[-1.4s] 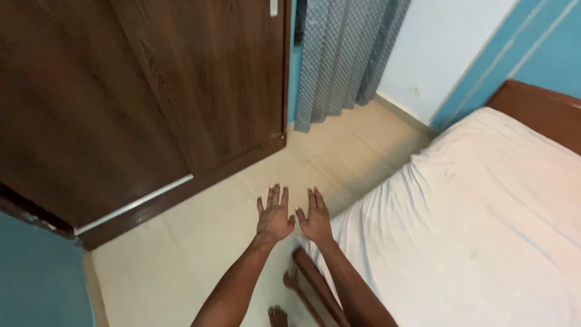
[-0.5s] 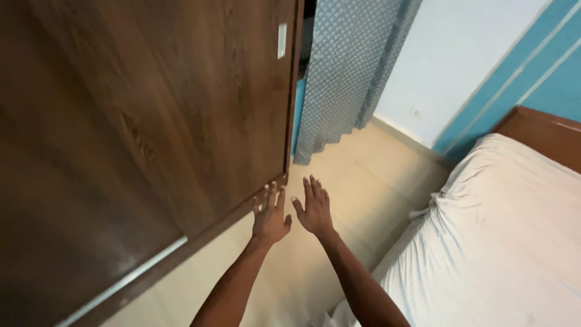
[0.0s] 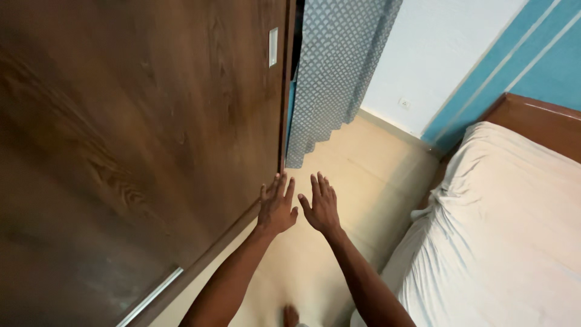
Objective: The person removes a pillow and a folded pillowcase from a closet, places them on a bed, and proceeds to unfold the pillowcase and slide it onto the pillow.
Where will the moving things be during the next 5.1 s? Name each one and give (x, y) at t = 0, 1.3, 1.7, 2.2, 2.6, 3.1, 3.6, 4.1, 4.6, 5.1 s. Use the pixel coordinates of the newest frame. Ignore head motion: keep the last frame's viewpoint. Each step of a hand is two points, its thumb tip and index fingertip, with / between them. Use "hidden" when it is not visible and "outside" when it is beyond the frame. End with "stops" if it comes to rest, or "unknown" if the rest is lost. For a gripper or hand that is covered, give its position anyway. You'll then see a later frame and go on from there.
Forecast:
brown wooden sliding closet door: (182, 114) (182, 114) (194, 47) (203, 46) (200, 23) (185, 27) (174, 45) (195, 31) (219, 10) outside
left hand: (296, 210)/(292, 179) (275, 92)/(279, 73) (277, 90)/(276, 80) (282, 87)/(278, 82) (281, 76)/(279, 71) (266, 76)/(265, 64) (277, 70)/(272, 56) (263, 54)/(255, 39) (254, 46)/(244, 32) (251, 21)/outside
right hand: (300, 195)/(314, 175) (270, 96)/(270, 78) (274, 99)/(272, 88) (273, 99)/(272, 92) (277, 88)/(279, 84) (264, 85)/(262, 66) (266, 110)/(258, 97) (269, 103)/(256, 93) (263, 55)/(260, 55) (233, 11)/(233, 12)

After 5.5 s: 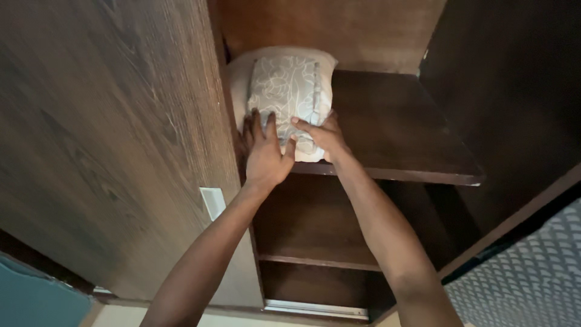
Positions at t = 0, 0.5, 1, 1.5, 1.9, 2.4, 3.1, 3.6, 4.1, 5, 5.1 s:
brown wooden sliding closet door: (123, 145) (123, 145) (123, 145) (123, 145) (123, 145) (129, 166) (119, 156) (103, 156) (109, 167) (101, 160) (96, 159)
white pillow: (280, 104) (316, 127) (330, 130) (332, 149) (327, 151) (315, 144) (347, 127) (358, 190) (363, 291) (213, 214) (204, 215)
gray floral pillowcase: (284, 98) (336, 128) (355, 132) (360, 162) (362, 172) (377, 174) (490, 217) (499, 267) outside (270, 182) (272, 179)
left hand: (293, 140)/(270, 112) (308, 134)/(265, 107) (325, 154)/(274, 128) (311, 167)/(275, 148) (223, 144)/(190, 113) (213, 135)/(179, 108) (215, 133)/(199, 93) (211, 129)/(197, 90) (186, 133)/(199, 107) (210, 137)/(174, 80) (216, 139)/(169, 77)
right hand: (294, 121)/(319, 113) (357, 151)/(377, 131) (371, 115)/(400, 109) (367, 158)/(375, 136) (368, 164)/(381, 136) (379, 158)/(388, 137) (500, 173)/(511, 138) (512, 227)/(520, 181) (483, 249)/(446, 227) (235, 133)/(242, 124) (228, 132)/(240, 121)

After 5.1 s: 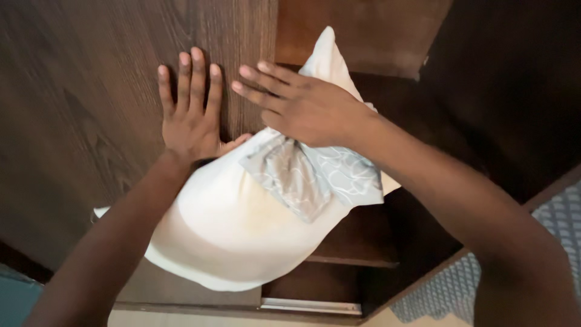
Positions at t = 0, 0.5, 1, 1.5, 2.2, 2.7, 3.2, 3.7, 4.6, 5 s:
brown wooden sliding closet door: (145, 145) (141, 147) (176, 155) (218, 162) (215, 155) (212, 152) (225, 159) (201, 184) stops
white pillow: (261, 204) (264, 200) (301, 208) (325, 235) (323, 239) (324, 239) (330, 242) (314, 239) (344, 273) outside
gray floral pillowcase: (313, 173) (326, 177) (375, 195) (392, 251) (403, 252) (402, 259) (411, 262) (377, 276) (373, 230) (414, 263)
left hand: (253, 131)/(213, 66) (255, 134)/(214, 65) (295, 147)/(267, 83) (355, 158)/(352, 103) (302, 173)/(318, 136) (321, 195)/(331, 148) (338, 205)/(348, 151) (308, 287)/(306, 195) (320, 240)/(320, 228) (344, 266)/(344, 267)
right hand: (276, 124)/(287, 113) (290, 128)/(296, 114) (340, 145)/(339, 127) (370, 199)/(372, 186) (398, 193)/(396, 178) (400, 207)/(396, 185) (408, 204)/(408, 188) (385, 230)/(365, 200) (510, 294)/outside outside

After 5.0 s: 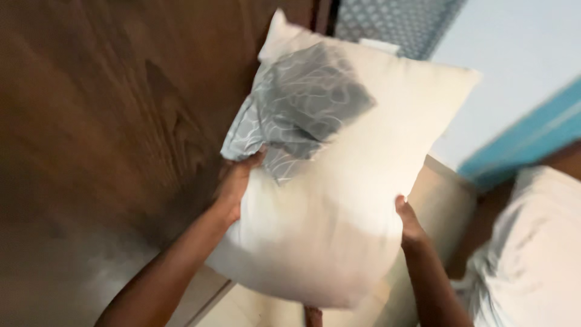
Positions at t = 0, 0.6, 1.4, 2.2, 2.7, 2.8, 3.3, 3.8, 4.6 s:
white pillow: (331, 173) (428, 309) outside outside outside outside outside outside outside
gray floral pillowcase: (298, 109) (418, 176) outside outside outside outside outside outside outside
left hand: (262, 150)/(263, 156) (386, 192)/(392, 194) (570, 324)/(553, 326) (550, 291)/(554, 292) (580, 301)/outside outside outside outside outside
right hand: (403, 197)/(371, 177) (536, 293)/(502, 268) outside outside outside outside outside outside outside

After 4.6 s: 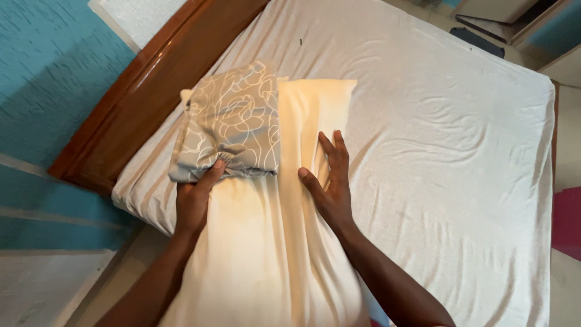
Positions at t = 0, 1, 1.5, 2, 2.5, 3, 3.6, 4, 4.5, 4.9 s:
white pillow: (265, 209) (286, 163) (306, 195) (318, 234) (310, 247) (318, 257) (342, 279) stops
gray floral pillowcase: (229, 125) (259, 116) (252, 142) (228, 206) (231, 243) (235, 239) (273, 206) (269, 204) (284, 228) (282, 233)
left hand: (217, 166)/(222, 162) (239, 149)/(238, 143) (246, 188)/(245, 182) (242, 246)/(241, 242) (242, 274)/(242, 268) (237, 261)/(241, 261) (313, 228)/(286, 210) (251, 254)/(258, 246) (253, 298)/(260, 292) (289, 242)/(264, 236)
right hand: (299, 172)/(320, 135) (309, 173)/(325, 131) (331, 183)/(341, 137) (324, 184)/(313, 145) (295, 209)/(280, 183) (295, 212)/(283, 190) (289, 209)/(273, 201) (293, 177)/(282, 177) (321, 165)/(313, 159) (293, 234)/(277, 214)

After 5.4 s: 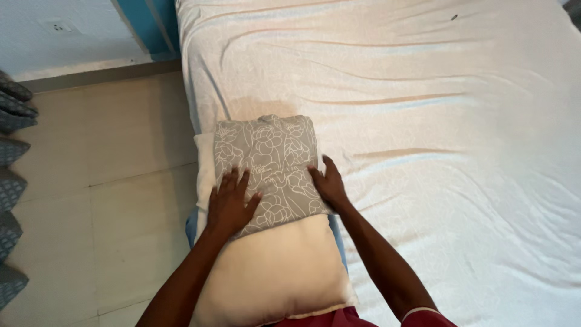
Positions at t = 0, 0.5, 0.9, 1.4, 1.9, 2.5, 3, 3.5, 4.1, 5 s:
gray floral pillowcase: (268, 174) (271, 182) (266, 181) (271, 190) (280, 135) (261, 127) (247, 105) (212, 73) (253, 94) (275, 164)
left hand: (260, 195)/(245, 170) (252, 184)/(243, 171) (276, 215)/(272, 205) (247, 206)/(241, 203) (230, 101)/(209, 101) (197, 7)/(192, 27) outside outside (3, 20)/(35, 11) (215, 149)/(198, 136)
right hand: (306, 169)/(316, 158) (319, 167)/(325, 170) (287, 201)/(284, 166) (321, 194)/(320, 189) (357, 96)/(364, 114) (345, 58)/(353, 59) (316, 138)/(320, 132) (414, 32)/(419, 23) (426, 11)/(432, 31) (251, 253)/(231, 223)

